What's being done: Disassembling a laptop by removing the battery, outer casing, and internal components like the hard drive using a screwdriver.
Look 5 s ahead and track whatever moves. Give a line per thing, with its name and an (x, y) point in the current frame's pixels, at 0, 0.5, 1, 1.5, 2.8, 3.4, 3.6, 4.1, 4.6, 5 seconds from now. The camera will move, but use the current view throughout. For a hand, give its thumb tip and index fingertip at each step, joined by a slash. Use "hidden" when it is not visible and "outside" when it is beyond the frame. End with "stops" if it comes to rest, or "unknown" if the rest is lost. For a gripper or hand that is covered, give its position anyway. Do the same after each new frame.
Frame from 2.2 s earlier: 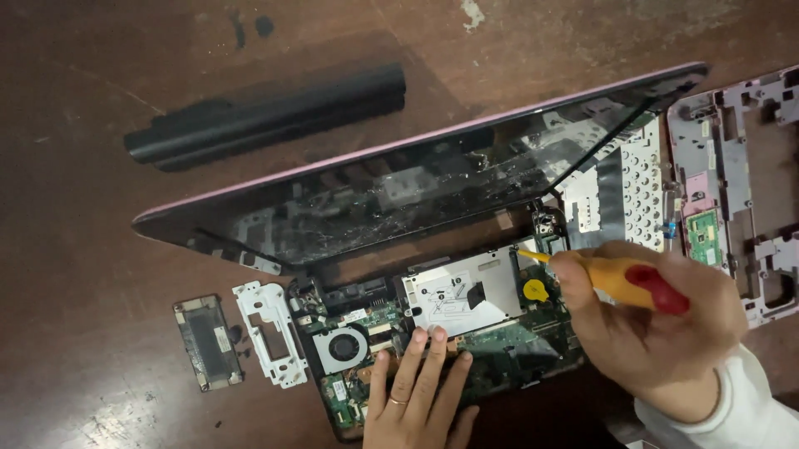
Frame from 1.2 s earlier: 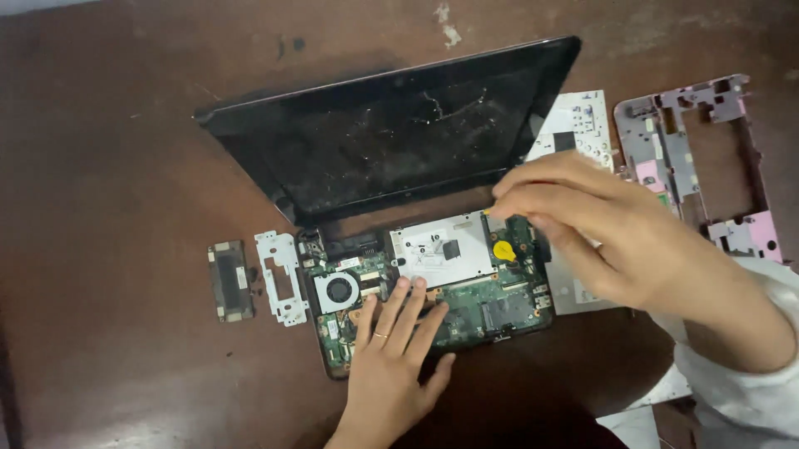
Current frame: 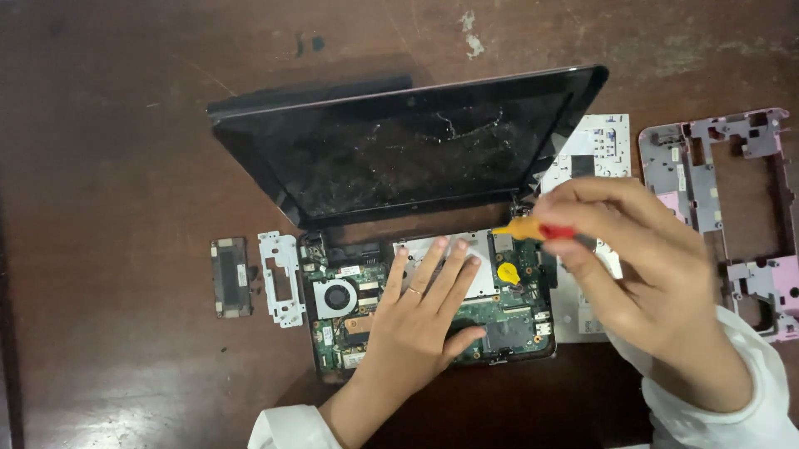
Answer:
yellow screwdriver with red cap: (532, 229) (539, 235) (551, 220) (559, 218) (555, 239) (578, 223) (561, 238) (573, 241) (611, 235) (583, 235)
left hand: (488, 330)/(477, 261) (490, 330)/(479, 261) (492, 328)/(479, 260) (494, 328)/(482, 260) (487, 244)/(488, 224) (489, 246)/(490, 229) (488, 246)/(490, 227) (493, 239)/(496, 228) (473, 233)/(487, 229) (468, 236)/(485, 229)
right hand: (554, 243)/(539, 212) (557, 246)/(550, 211) (576, 225)/(561, 192) (582, 230)/(568, 192) (608, 251)/(567, 261) (593, 235)/(586, 200) (601, 247)/(595, 257) (619, 238)/(623, 275) (654, 246)/(660, 269) (607, 239)/(589, 216)

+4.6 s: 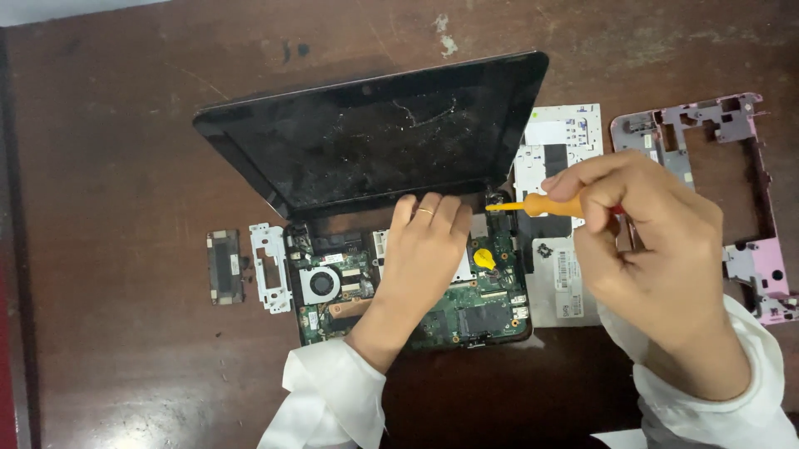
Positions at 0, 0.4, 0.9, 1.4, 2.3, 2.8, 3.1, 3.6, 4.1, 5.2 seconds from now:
yellow screwdriver with red cap: (554, 206) (525, 205) (519, 202) (518, 198) (512, 210) (497, 210) (506, 201) (507, 195) (502, 194) (481, 256)
left hand: (447, 219)/(459, 214) (443, 222)/(460, 216) (445, 219)/(458, 212) (443, 218)/(457, 210) (444, 223)/(462, 206) (443, 218)/(463, 208) (443, 218)/(462, 206) (448, 218)/(461, 206) (450, 218)/(463, 206) (276, 339)/(273, 340)
right hand: (595, 215)/(595, 234) (548, 209)/(527, 187) (543, 203)/(518, 184) (541, 201)/(520, 179) (480, 212)/(546, 203) (499, 225)/(489, 195) (481, 215)/(506, 183) (507, 208)/(497, 162) (518, 199)/(504, 176) (490, 266)/(485, 234)

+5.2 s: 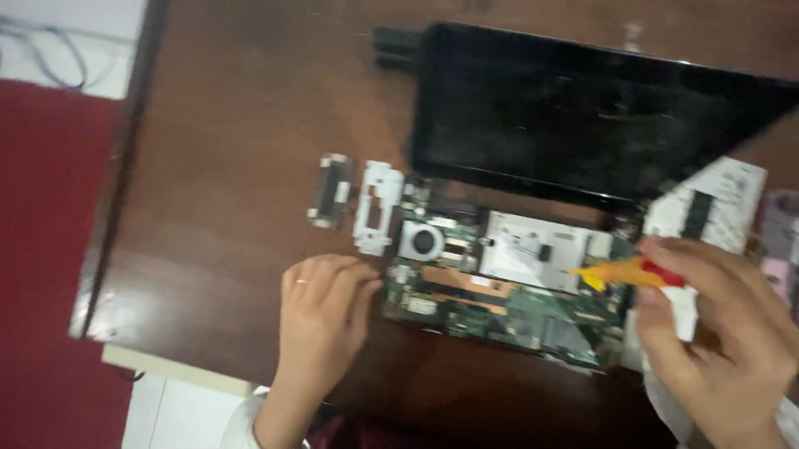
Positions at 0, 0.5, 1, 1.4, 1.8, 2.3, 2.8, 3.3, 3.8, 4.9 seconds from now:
yellow screwdriver with red cap: (627, 272) (675, 307) (712, 333) (736, 350) (726, 351) (723, 364) stops
silver hard drive caddy: (534, 252) (534, 252) (534, 252) (534, 252) (530, 247) (523, 283) (305, 321) (299, 298) (299, 298) (293, 294)
left hand: (374, 277)/(372, 277) (301, 256)/(300, 253) (293, 255)/(295, 246) (385, 249)/(377, 227) (562, 262)/(531, 250) (528, 291)/(510, 298) (313, 312)/(303, 328) (290, 251)/(295, 245) (300, 254)/(299, 267) (303, 327)/(287, 259)

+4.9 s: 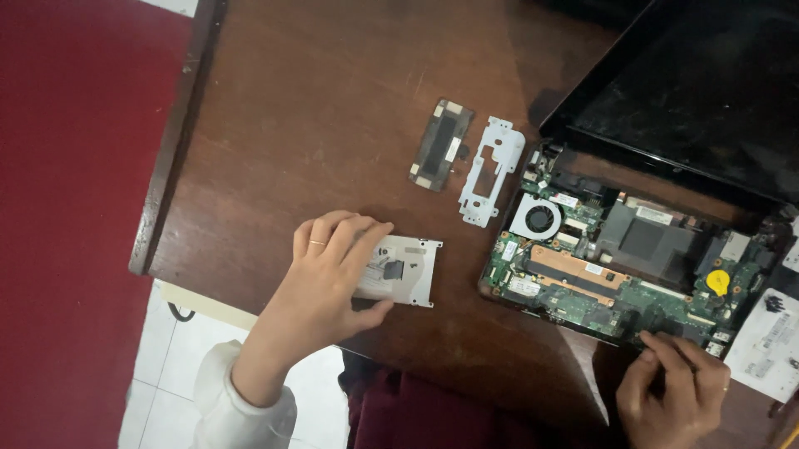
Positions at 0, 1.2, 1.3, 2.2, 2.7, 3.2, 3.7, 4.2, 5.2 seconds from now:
silver hard drive caddy: (390, 268) (361, 151) (356, 147) (379, 109) (383, 111) (383, 114) (385, 114) (388, 102) (383, 116)
dark rectangular cover plate: (441, 145) (441, 145) (441, 145) (441, 145) (441, 145) (441, 145) (441, 145) (467, 117) (444, 154)
left hand: (391, 302)/(386, 229) (384, 181)/(326, 137) (379, 177)/(321, 134) (416, 142)/(336, 96) (396, 143)/(359, 101) (395, 141)/(369, 102) (393, 142)/(373, 93) (428, 164)/(439, 133) (425, 190)/(401, 161)
right hand: (665, 344)/(647, 335) (667, 345)/(645, 333) (664, 345)/(645, 336) (658, 344)/(641, 334) (663, 342)/(648, 330) (664, 344)/(648, 333) (666, 345)/(648, 334) (663, 346)/(647, 333) (647, 348)/(642, 336)

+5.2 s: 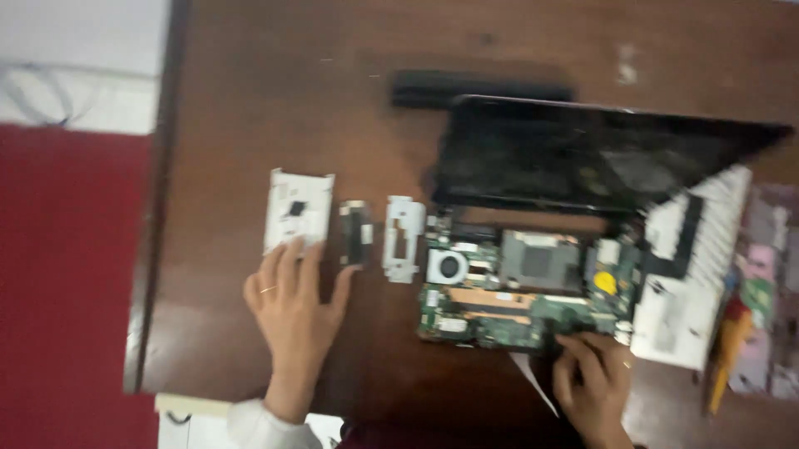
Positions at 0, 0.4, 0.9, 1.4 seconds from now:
yellow coin cell battery: (605, 283) (605, 283) (605, 283) (591, 292)
left hand: (347, 263)/(321, 246) (344, 270)/(314, 244) (499, 318)/(513, 287) (585, 322)/(586, 293)
right hand: (572, 347)/(563, 338) (564, 355)/(557, 342) (604, 308)/(615, 284) (600, 302)/(602, 295)

